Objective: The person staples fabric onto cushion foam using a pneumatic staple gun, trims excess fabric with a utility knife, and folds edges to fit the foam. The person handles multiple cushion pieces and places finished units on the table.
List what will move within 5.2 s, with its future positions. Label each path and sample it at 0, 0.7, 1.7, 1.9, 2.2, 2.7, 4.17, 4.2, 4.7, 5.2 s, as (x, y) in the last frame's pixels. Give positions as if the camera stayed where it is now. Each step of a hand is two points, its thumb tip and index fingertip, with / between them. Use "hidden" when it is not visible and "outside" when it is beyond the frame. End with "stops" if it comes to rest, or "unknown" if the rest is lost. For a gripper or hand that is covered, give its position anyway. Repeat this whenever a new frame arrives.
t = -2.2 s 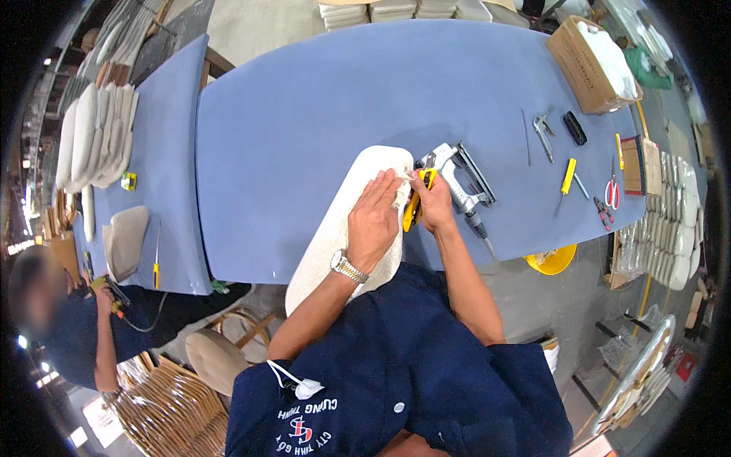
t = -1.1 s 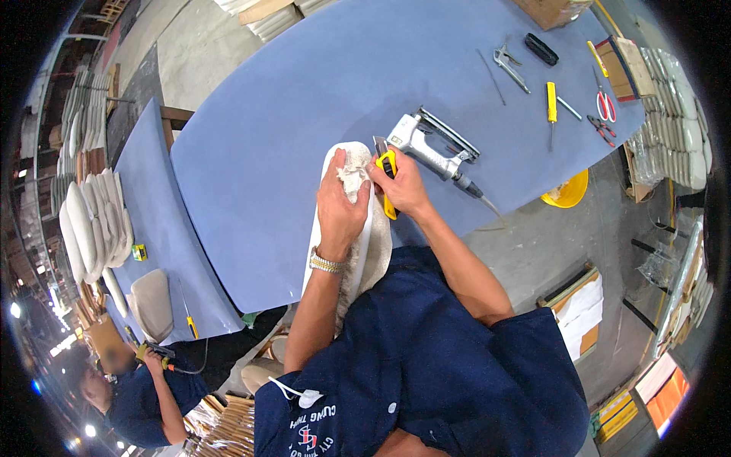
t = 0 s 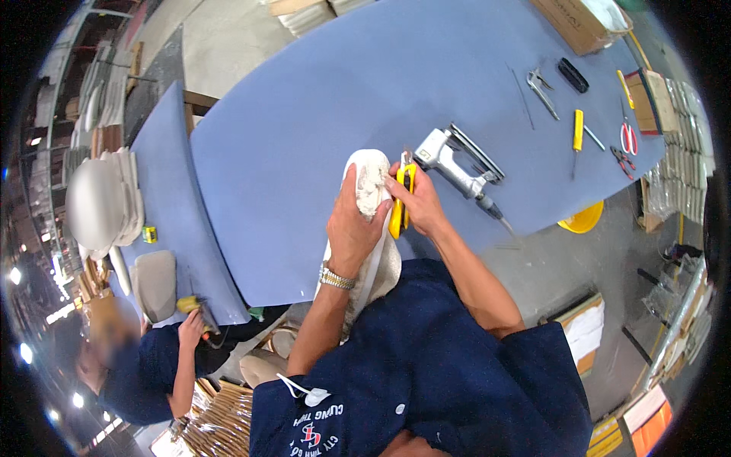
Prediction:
cream fabric-covered cushion: (363, 234) (259, 288) (317, 249) (350, 215) (337, 220) (330, 233) (326, 240) (327, 239) (322, 231) (329, 222)
yellow utility knife: (402, 197) (224, 254) (385, 142) (380, 111) (337, 288) (347, 297) (317, 294) (317, 294) (316, 282) (320, 274)
left hand: (376, 197)/(363, 171) (250, 318)/(220, 290) (262, 341)/(268, 317) (316, 290)/(320, 276) (314, 286)/(319, 273) (316, 275)/(322, 272) (313, 276)/(324, 275) (313, 275)/(325, 275) (312, 275)/(323, 280) (310, 276)/(321, 267)
right hand: (383, 182)/(390, 180) (230, 270)/(229, 251) (364, 90)/(364, 102) (360, 72)/(369, 69) (337, 290)/(328, 266) (358, 293)/(327, 290) (336, 295)/(334, 268) (336, 295)/(333, 268) (333, 286)/(331, 258) (334, 277)/(334, 247)

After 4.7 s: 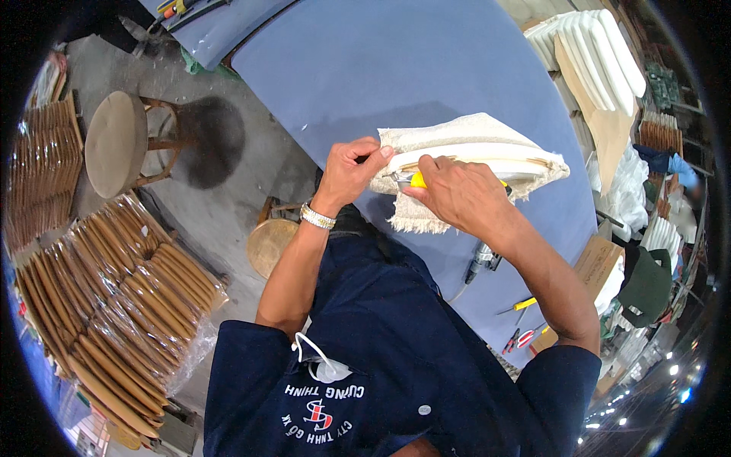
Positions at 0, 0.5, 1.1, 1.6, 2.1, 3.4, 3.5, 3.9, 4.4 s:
cream fabric-covered cushion: (468, 160) (471, 162) (461, 203) (460, 209) (462, 196) (458, 200) (461, 198) (477, 174) (504, 147)
yellow utility knife: (436, 181) (448, 182) (534, 259) (491, 279) stops
left hand: (390, 151)/(378, 163) (382, 147)/(388, 153) (390, 244)/(372, 174) (386, 257)/(372, 176) (390, 232)/(369, 171) (367, 241)/(364, 179) (366, 238)/(361, 178) (369, 220)/(361, 186) (477, 196)/(505, 75)
right hand: (408, 190)/(435, 174) (422, 188)/(444, 172) (545, 237)/(533, 236) (504, 263)/(504, 264) (533, 248)/(532, 244) (534, 201)/(550, 207) (537, 205)/(544, 209) (564, 177)/(548, 183) (518, 95)/(510, 104)

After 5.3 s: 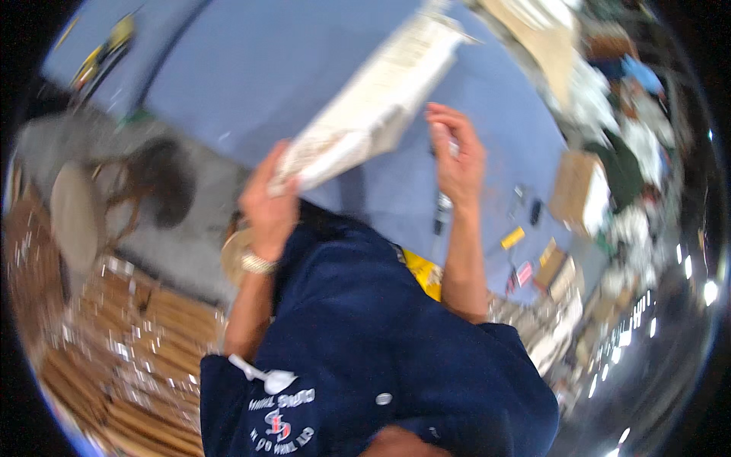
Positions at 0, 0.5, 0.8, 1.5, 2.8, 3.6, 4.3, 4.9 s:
cream fabric-covered cushion: (377, 105) (362, 100) (355, 101) (359, 102) (358, 102) (362, 102) (362, 99) (372, 77)
yellow utility knife: (462, 227) (460, 228) (490, 212) (325, 162) (337, 161) (340, 167) (369, 128) (414, 99)
left hand: (301, 172)/(284, 145) (288, 148)/(271, 153) (292, 141)/(267, 161) (296, 136)/(300, 149) (297, 135)/(300, 162) (293, 139)/(292, 170) (289, 153)/(290, 162) (282, 117)/(295, 59)
right hand: (431, 130)/(432, 123) (457, 220)/(467, 213) (488, 200)/(491, 194) (305, 173)/(323, 165) (321, 183)/(339, 156) (320, 189)/(341, 160) (353, 143)/(357, 120) (408, 125)/(412, 90)

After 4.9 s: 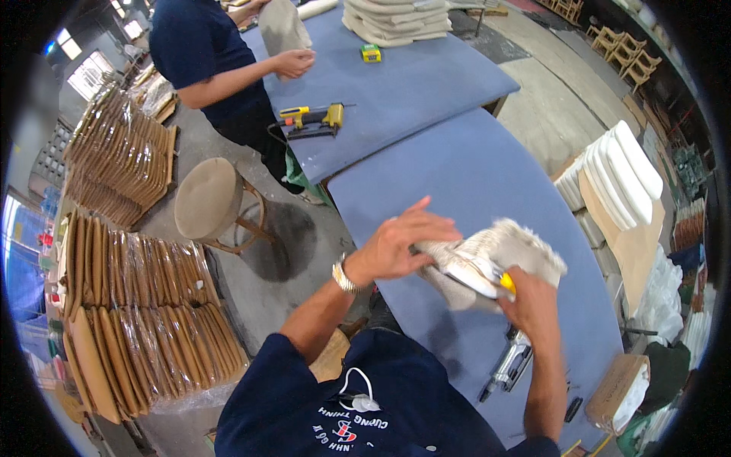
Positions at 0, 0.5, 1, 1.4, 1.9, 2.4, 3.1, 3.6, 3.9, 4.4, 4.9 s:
cream fabric-covered cushion: (489, 263) (458, 307) (439, 297) (453, 303) (457, 304) (455, 307) (458, 307) (460, 308) (458, 308) (455, 310) (449, 308)
yellow utility knife: (507, 284) (468, 300) (453, 299) (475, 305) (475, 301) (481, 267) (474, 267) (479, 266) (477, 265) (473, 274) (512, 381)
left hand: (433, 264)/(457, 236) (441, 231)/(444, 208) (450, 237)/(457, 207) (467, 235)/(468, 227) (467, 232)/(474, 218) (463, 229)/(464, 227) (463, 229)/(465, 228) (464, 228)/(466, 228) (460, 226)/(460, 226) (462, 219)/(462, 220) (452, 211)/(453, 212)
right hand: (498, 301)/(508, 278) (446, 299)/(463, 292) (442, 289)/(448, 290) (462, 295)/(459, 297) (464, 294)/(463, 295) (478, 253)/(481, 259) (472, 247)/(478, 255) (473, 244)/(479, 253) (470, 244)/(476, 252) (471, 254)/(476, 259) (516, 369)/(516, 369)

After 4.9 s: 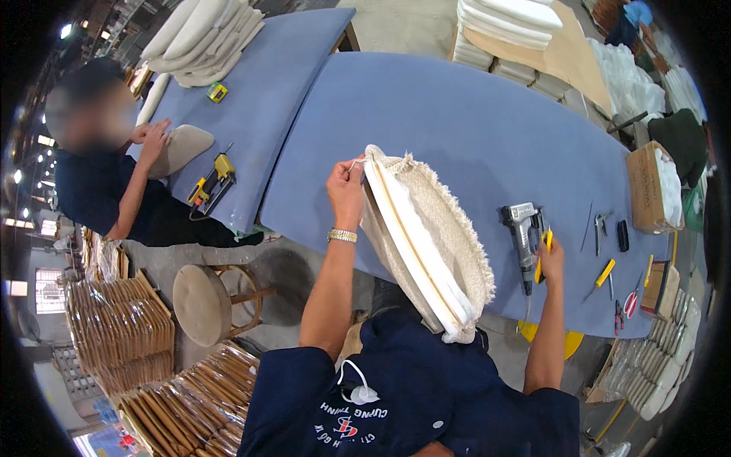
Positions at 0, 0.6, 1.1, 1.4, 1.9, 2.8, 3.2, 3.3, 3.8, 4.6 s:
cream fabric-covered cushion: (425, 242) (404, 243) (378, 274) (380, 256) (387, 212) (396, 181) (402, 179) (399, 178) (417, 175) (386, 128)
left hand: (357, 163)/(360, 163) (348, 123)/(345, 127) (348, 186)/(336, 188) (328, 175)/(326, 188) (326, 203)/(333, 213) (328, 194)/(346, 199) (327, 200)/(344, 204) (327, 200)/(344, 204) (324, 195)/(341, 199) (349, 222)/(366, 222)
right hand: (540, 241)/(540, 241) (446, 307)/(445, 284) (460, 330)/(460, 319) (461, 303)/(465, 287) (396, 251)/(387, 260) (348, 199)/(348, 212) (336, 210)/(343, 221) (334, 215)/(341, 225) (378, 219)/(370, 221) (416, 122)/(410, 119)

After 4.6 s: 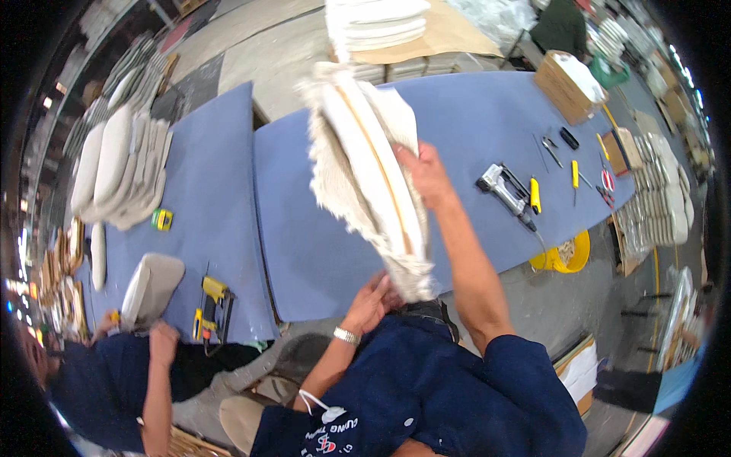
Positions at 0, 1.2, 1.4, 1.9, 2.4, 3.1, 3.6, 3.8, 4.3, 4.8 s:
cream fabric-covered cushion: (368, 171) (350, 227) (362, 201) (380, 251) (387, 258) (385, 258) (396, 257) (409, 252) (435, 261) (455, 232)
left hand: (369, 271)/(379, 264) (292, 235)/(294, 219) (284, 238)/(292, 230) (300, 288)/(307, 280) (316, 299)/(313, 289) (314, 299)/(309, 290) (319, 319)/(319, 313) (339, 331)/(350, 331) (368, 334)/(354, 323) (469, 231)/(475, 196)
right hand: (393, 152)/(382, 153) (405, 218)/(399, 195) (413, 231)/(410, 210) (442, 235)/(449, 233) (459, 248)/(474, 238) (458, 231)/(453, 247) (455, 216)/(459, 219) (466, 201)/(463, 208) (467, 223)/(466, 229) (495, 204)/(487, 220)

